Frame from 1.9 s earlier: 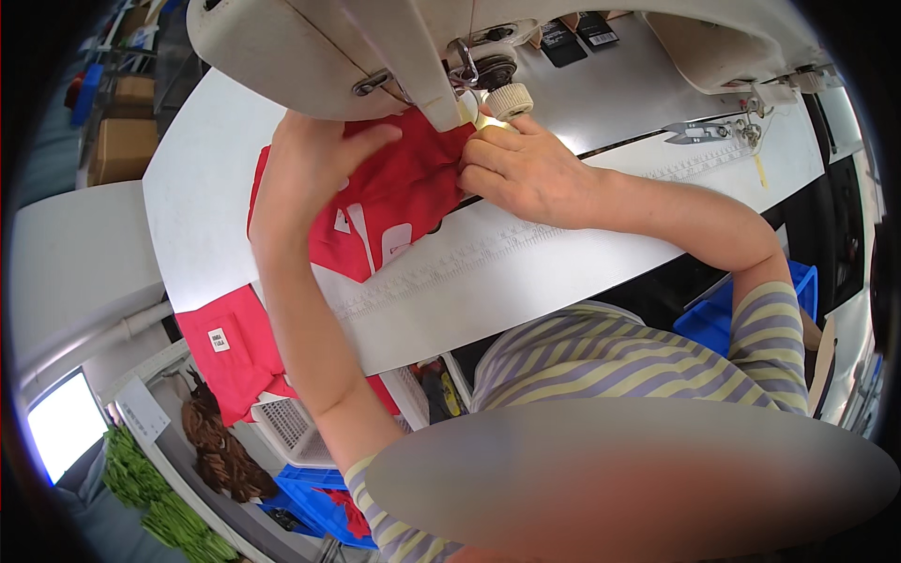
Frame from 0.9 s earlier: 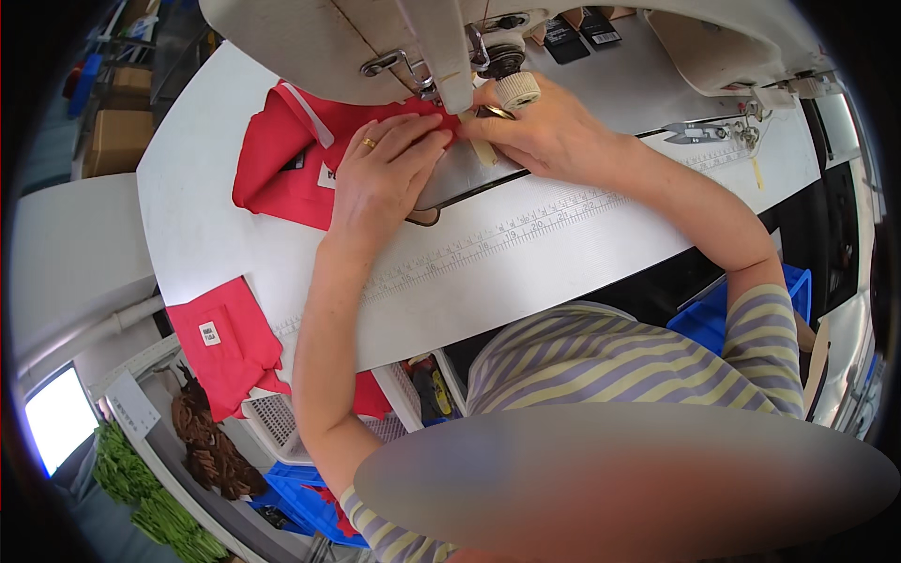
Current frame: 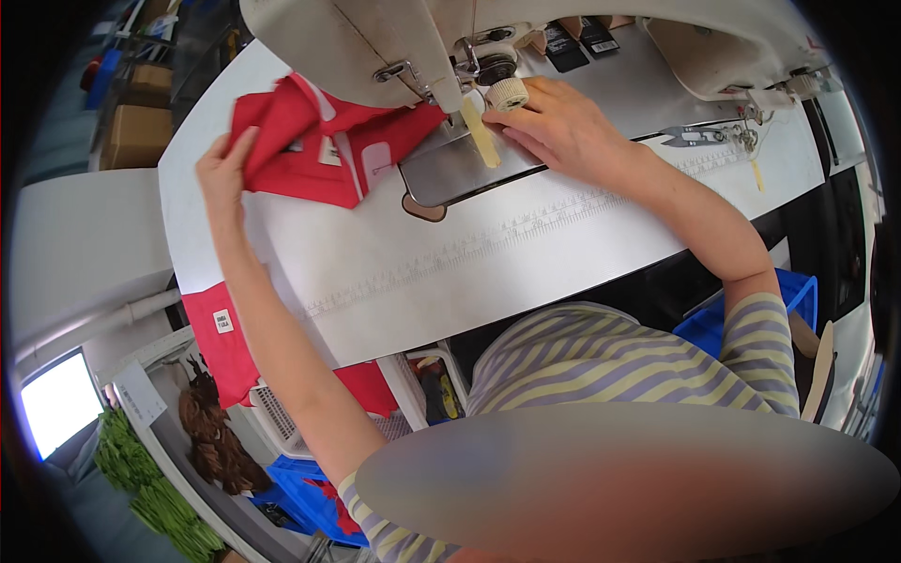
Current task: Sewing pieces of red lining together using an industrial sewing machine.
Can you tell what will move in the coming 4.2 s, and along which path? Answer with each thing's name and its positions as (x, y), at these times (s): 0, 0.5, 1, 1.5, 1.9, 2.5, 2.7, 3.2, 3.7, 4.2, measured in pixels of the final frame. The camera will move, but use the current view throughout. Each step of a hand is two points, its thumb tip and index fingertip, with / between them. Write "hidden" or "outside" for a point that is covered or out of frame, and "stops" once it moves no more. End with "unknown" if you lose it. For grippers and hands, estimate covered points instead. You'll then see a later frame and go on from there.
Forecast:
red lining assembly with white trim: (327, 145) (388, 230) (430, 257) (438, 284) (434, 281) (422, 284) (436, 274) (433, 270) (419, 266) (427, 265)
left hand: (249, 132)/(249, 127) (500, 295)/(502, 274) (503, 279)/(471, 254) (444, 248)/(439, 226) (457, 246)/(450, 228) (455, 266)/(448, 248) (433, 258)/(432, 239) (435, 252)/(427, 242) (435, 256)/(420, 246) (432, 258)/(425, 250)
right hand: (512, 128)/(498, 115) (472, 229)/(469, 235) (485, 255)/(471, 254) (526, 229)/(530, 200) (503, 270)/(514, 234) (513, 295)/(541, 258) (515, 263)/(532, 237) (511, 256)/(512, 236) (505, 248)/(487, 239) (508, 249)/(506, 241)

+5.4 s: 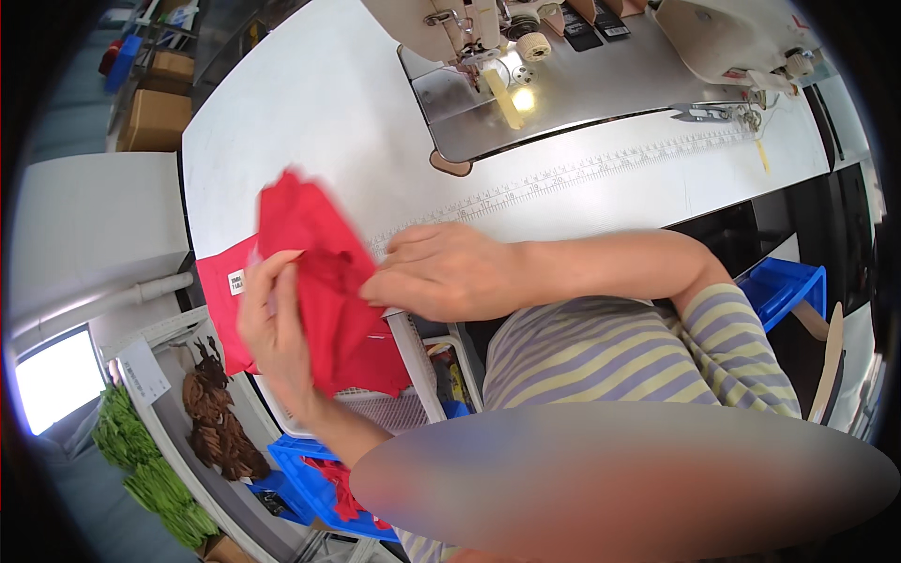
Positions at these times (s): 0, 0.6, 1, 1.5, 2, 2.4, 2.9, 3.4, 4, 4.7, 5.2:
red lining assembly with white trim: (321, 281) (425, 151) (427, 116) (426, 108) (377, 88) (348, 79) (369, 96) (365, 275) (348, 298) (349, 498) (348, 490)
red lining panel with white strip: (373, 366) (373, 366) (373, 366) (373, 366) (373, 366) (373, 366) (373, 366) (373, 366) (373, 366) (373, 366) (346, 364)
left hand: (285, 261)/(291, 246) (456, 106)/(445, 104) (473, 84)/(460, 66) (438, 78)/(430, 71) (463, 123)/(477, 106) (450, 97)/(461, 83) (326, 128)/(330, 105) (373, 279)/(358, 267) (377, 325)/(298, 297) (368, 495)/(347, 501) (370, 351)/(368, 344)
right hand: (397, 302)/(378, 292) (519, 169)/(506, 152) (522, 153)/(507, 137) (516, 150)/(505, 136) (520, 124)/(500, 111) (530, 115)/(506, 99) (430, 189)/(403, 124) (486, 232)/(469, 206) (496, 148)/(492, 152) (496, 178)/(466, 148) (298, 230)/(289, 217)

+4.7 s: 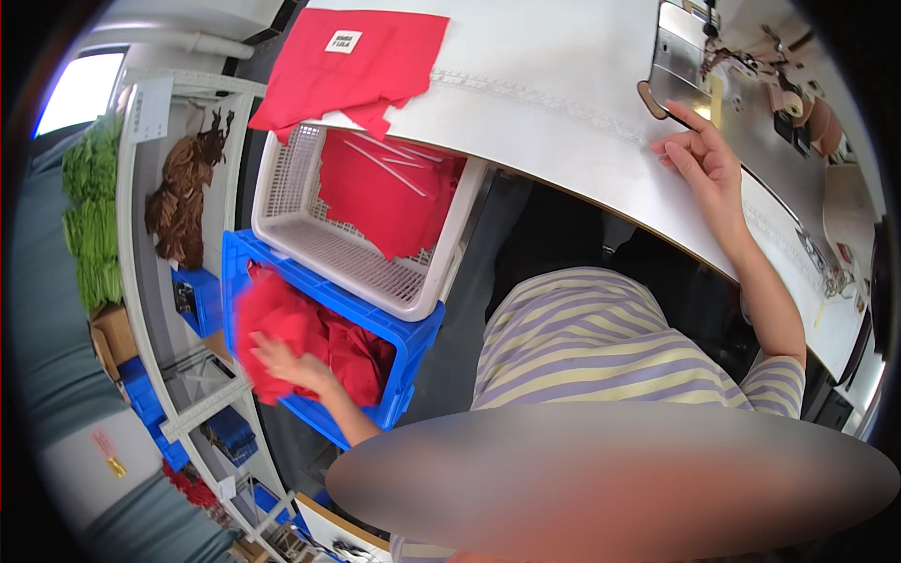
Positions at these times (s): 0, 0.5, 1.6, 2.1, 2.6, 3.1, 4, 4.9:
red lining assembly with white trim: (282, 331) (293, 315) stops
red lining panel with pocket and white label: (355, 63) (355, 63) (576, 164) (697, 155) (688, 165) hidden hidden hidden
red lining panel with white strip: (387, 194) (387, 189) (631, 286) (690, 232) (700, 236) (672, 215) (696, 231) (702, 226)
left hand: (293, 339)/(269, 332) (396, 201)/(400, 194) (628, 284)/(647, 270) (664, 171)/(665, 151) (669, 178)/(678, 163) (607, 116)/(624, 89) (669, 199)/(665, 190) (672, 176)/(674, 168)
right hand: (673, 144)/(665, 104) (460, 36)/(457, 22) (660, 144)/(648, 135) (719, 165)/(698, 158) (712, 190)/(704, 179) (656, 134)/(648, 125) (688, 222)/(684, 191) (704, 198)/(702, 196)

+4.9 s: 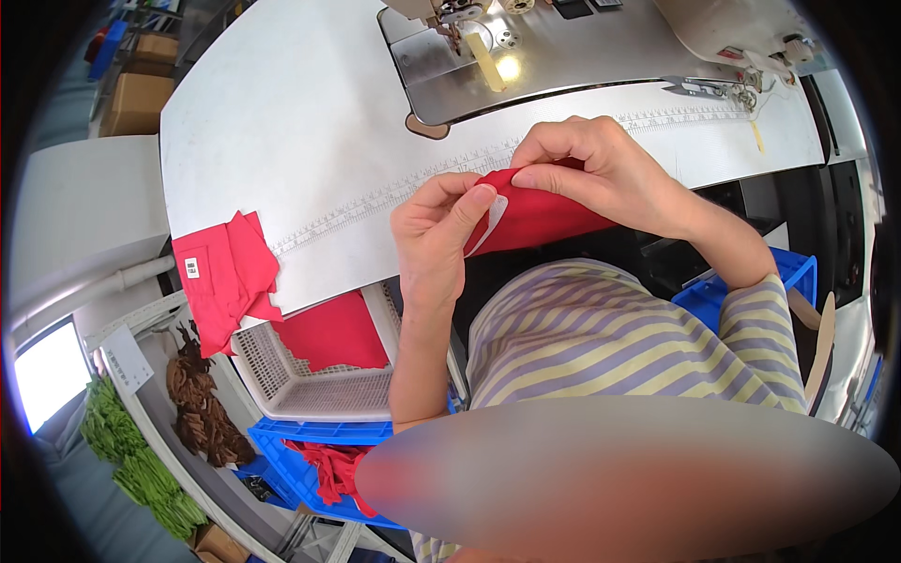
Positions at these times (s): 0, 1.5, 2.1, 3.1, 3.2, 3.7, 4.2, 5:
red lining panel with white strip: (532, 215) (512, 222) (485, 233) (388, 155) (390, 153) (387, 144) (385, 140) (384, 135)
left hand: (481, 187)/(481, 174) (457, 198)/(461, 186) (409, 218)/(413, 205) (453, 68)/(446, 69) (453, 66)/(443, 69) (450, 56)/(444, 43) (447, 48)/(445, 35) (442, 61)/(424, 55)
right hand: (522, 180)/(524, 175) (496, 185)/(501, 186) (450, 208)/(448, 204) (497, 96)/(485, 84) (496, 93)/(490, 83) (492, 85)/(492, 80) (488, 77)/(494, 76) (494, 114)/(478, 95)

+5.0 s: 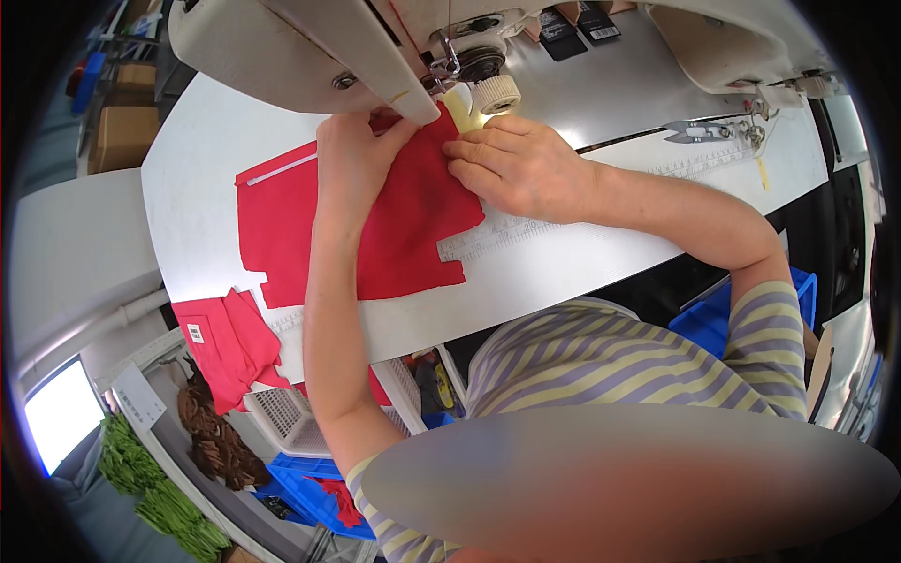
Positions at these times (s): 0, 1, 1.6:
left hand: (420, 118)/(401, 108) (419, 135)/(428, 118) (409, 124)/(416, 106)
right hand: (481, 177)/(462, 161) (478, 175)/(471, 158) (586, 89)/(573, 77)

